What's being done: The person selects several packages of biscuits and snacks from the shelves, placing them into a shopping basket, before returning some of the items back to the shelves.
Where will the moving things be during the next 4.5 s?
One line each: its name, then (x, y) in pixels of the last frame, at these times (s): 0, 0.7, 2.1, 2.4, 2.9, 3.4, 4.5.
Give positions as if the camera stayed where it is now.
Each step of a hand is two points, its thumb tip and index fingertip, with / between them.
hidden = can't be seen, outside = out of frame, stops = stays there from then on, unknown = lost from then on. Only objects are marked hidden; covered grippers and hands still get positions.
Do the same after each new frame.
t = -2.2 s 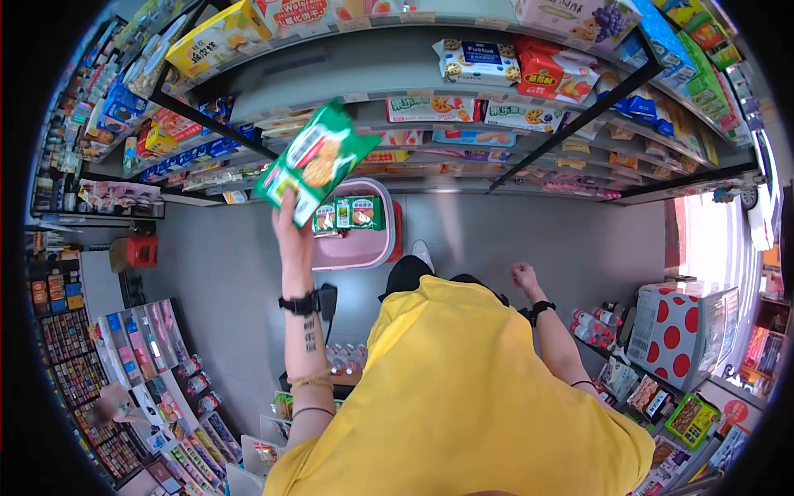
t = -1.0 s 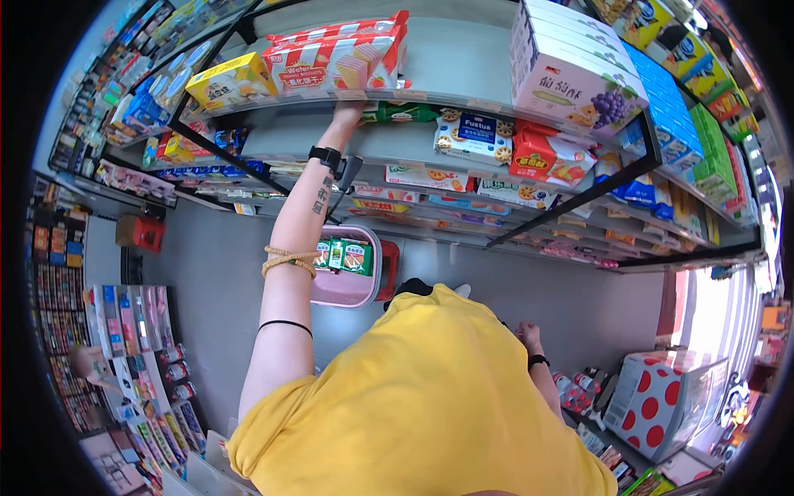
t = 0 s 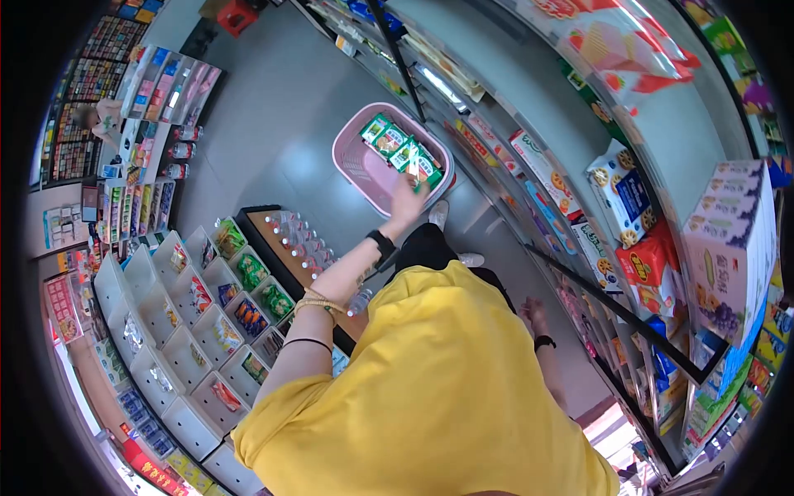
green cracker pack: (418, 162) (416, 167) (497, 146) (559, 118) (559, 105) (582, 98) (610, 101)
left hand: (426, 184)/(413, 180) (412, 164)/(406, 168) (443, 151)/(454, 105) (511, 110)/(512, 73) (524, 78)/(519, 60) (550, 72)/(548, 56) (590, 63)/(596, 48)
right hand: (528, 298)/(527, 299) (511, 301)/(511, 297) (513, 191)/(552, 154) (571, 155)/(614, 146) (580, 153)/(621, 136) (612, 144)/(631, 131) (625, 135)/(635, 132)

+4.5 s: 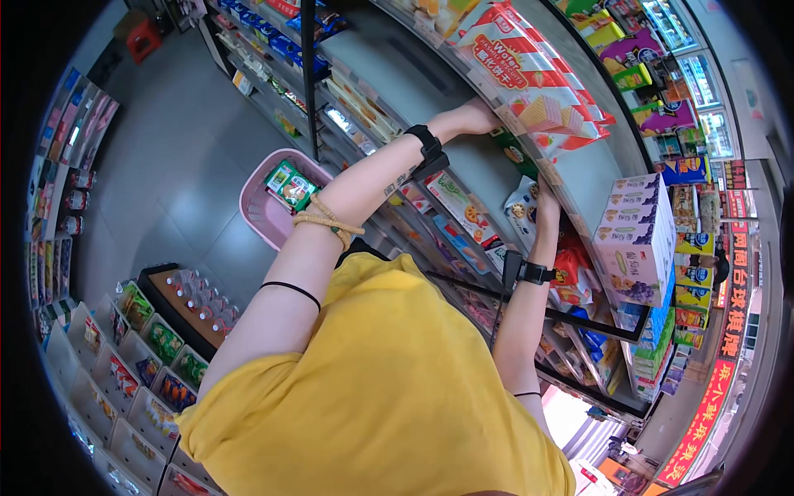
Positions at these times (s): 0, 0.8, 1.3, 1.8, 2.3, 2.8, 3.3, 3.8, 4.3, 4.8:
green cracker pack: (290, 186) (290, 186) (290, 186) (290, 186) (290, 186) (290, 186) (290, 186) (295, 182) (295, 180) (292, 212)
left hand: (516, 119)/(521, 103) (499, 127)/(503, 106) (487, 126)/(491, 104) (507, 148)/(511, 115) (507, 144)/(510, 121) (348, 221)/(344, 211) (288, 201)/(279, 206) (293, 194)/(293, 198) (291, 194)/(289, 196) (288, 225)/(287, 230)
right hand: (538, 173)/(544, 168) (534, 169)/(541, 164) (517, 211)/(528, 194) (618, 445)/(634, 436) (612, 460)/(613, 446) (442, 293)/(443, 285) (434, 325)/(432, 321) (437, 353)/(437, 348) (444, 347)/(443, 342) (406, 265)/(404, 253)

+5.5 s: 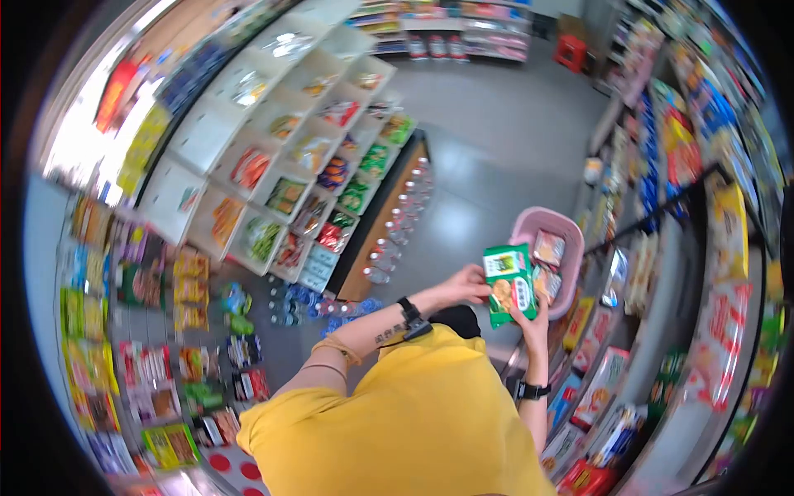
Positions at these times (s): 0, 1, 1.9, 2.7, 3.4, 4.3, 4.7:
green cracker pack: (510, 284) (659, 335) (657, 368) (654, 370) stops
left hand: (487, 289)/(489, 275) (490, 230)/(484, 231) (481, 221)/(476, 221) (471, 220)/(467, 219) (480, 221)/(475, 221) (684, 325)/(689, 324) (695, 346)/(692, 353)
right hand: (514, 309)/(532, 291) (644, 364)/(660, 376) (655, 389)/(657, 408) (650, 391)/(655, 413) (660, 401)/(648, 418) (662, 401)/(665, 405) (658, 408)/(657, 414)

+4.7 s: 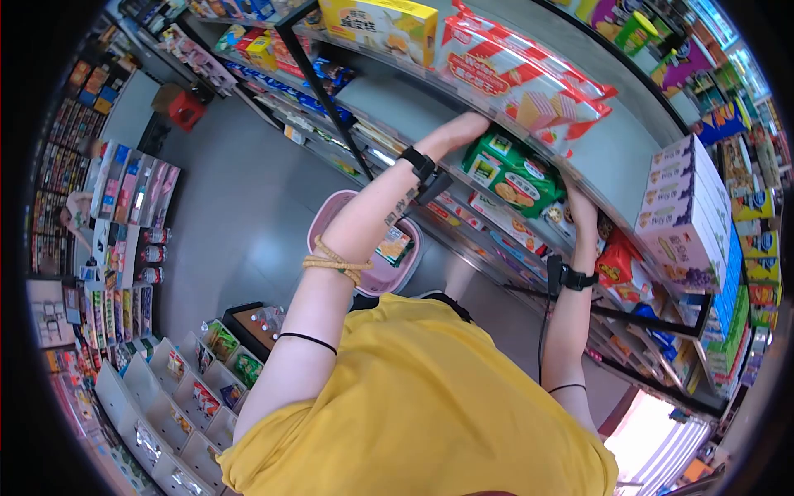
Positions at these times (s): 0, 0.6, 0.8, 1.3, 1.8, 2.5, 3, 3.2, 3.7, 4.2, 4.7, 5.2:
left hand: (503, 111)/(511, 111) (462, 144)/(462, 134) (374, 246)/(374, 237) (336, 388)/(333, 388) (291, 348)/(290, 347) (287, 342)/(286, 343) (280, 320)/(278, 322) (275, 317)/(274, 319) (260, 251)/(260, 252) (260, 234)/(260, 234) (256, 260)/(253, 260) (256, 264)/(258, 265)
right hand: (564, 171)/(569, 166) (555, 206)/(579, 190) (505, 254)/(506, 235) (394, 407)/(340, 381) (212, 422)/(194, 409) (396, 330)/(398, 330) (391, 291)/(391, 290) (385, 283)/(385, 281) (382, 280)/(384, 279) (367, 278)/(368, 276) (357, 255)/(359, 254) (340, 235)/(350, 233)

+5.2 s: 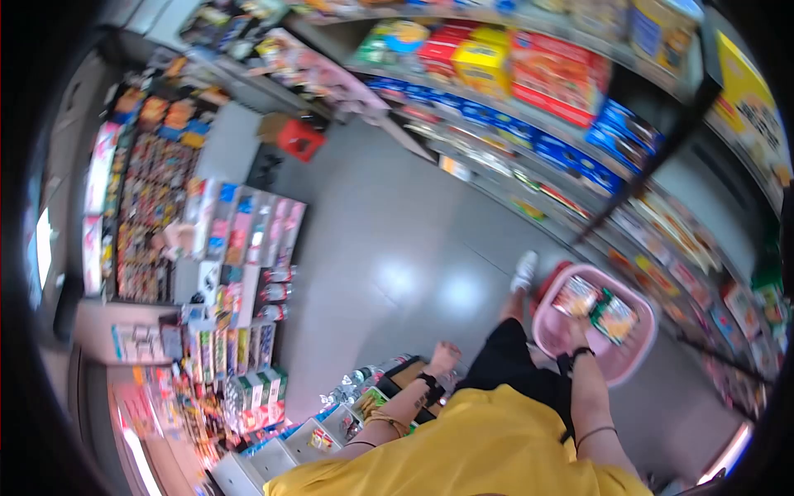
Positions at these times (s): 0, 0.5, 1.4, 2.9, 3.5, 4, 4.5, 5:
red and white biscuit pack: (576, 296) (577, 297) (663, 334) (709, 165) stops
left hand: (459, 354)/(458, 353) (443, 369)/(441, 370) (475, 326)/(471, 325) (463, 335)/(461, 335) (462, 329)/(459, 329) (467, 335)/(464, 334) (465, 331)/(461, 331) (454, 344)/(452, 344)
right hand: (568, 317)/(575, 311) (570, 309)/(583, 311) (656, 368)/(668, 326) (720, 181)/(733, 181) (718, 179)/(734, 180) (617, 335)/(618, 333) (603, 371)/(605, 369) (578, 340)/(586, 329)

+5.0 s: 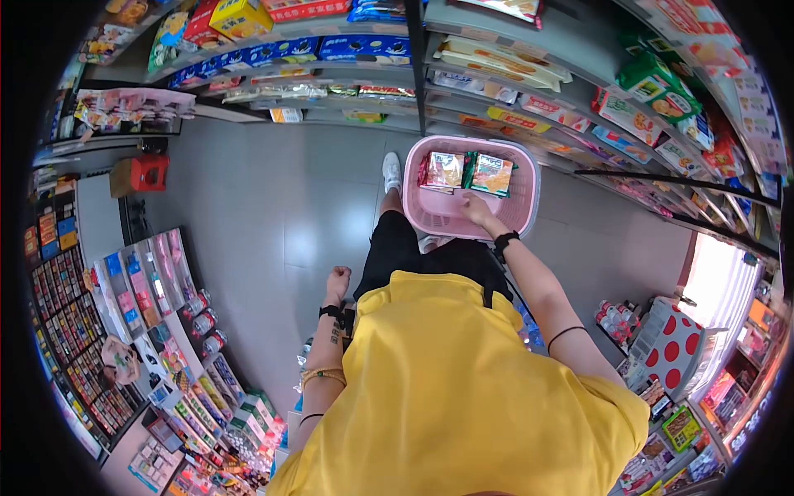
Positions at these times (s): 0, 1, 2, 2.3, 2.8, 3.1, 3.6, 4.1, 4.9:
red and white biscuit pack: (444, 170) (440, 166) (431, 173) (435, 173) (445, 171) (481, 156) (504, 0) outside outside
left hand: (348, 269)/(347, 271) (352, 285)/(352, 288) (346, 279)/(346, 280) (341, 276)/(340, 279) (334, 249)/(332, 250) (337, 217)/(335, 218) (338, 243)/(337, 245) (334, 249)/(333, 251) (331, 251)/(331, 252)
right hand: (459, 208)/(464, 196) (439, 175)/(441, 180) (442, 173)/(441, 175) (446, 174)/(445, 174) (461, 178)/(468, 170) (503, 182)/(500, 153) (537, 26)/(543, 3) outside outside

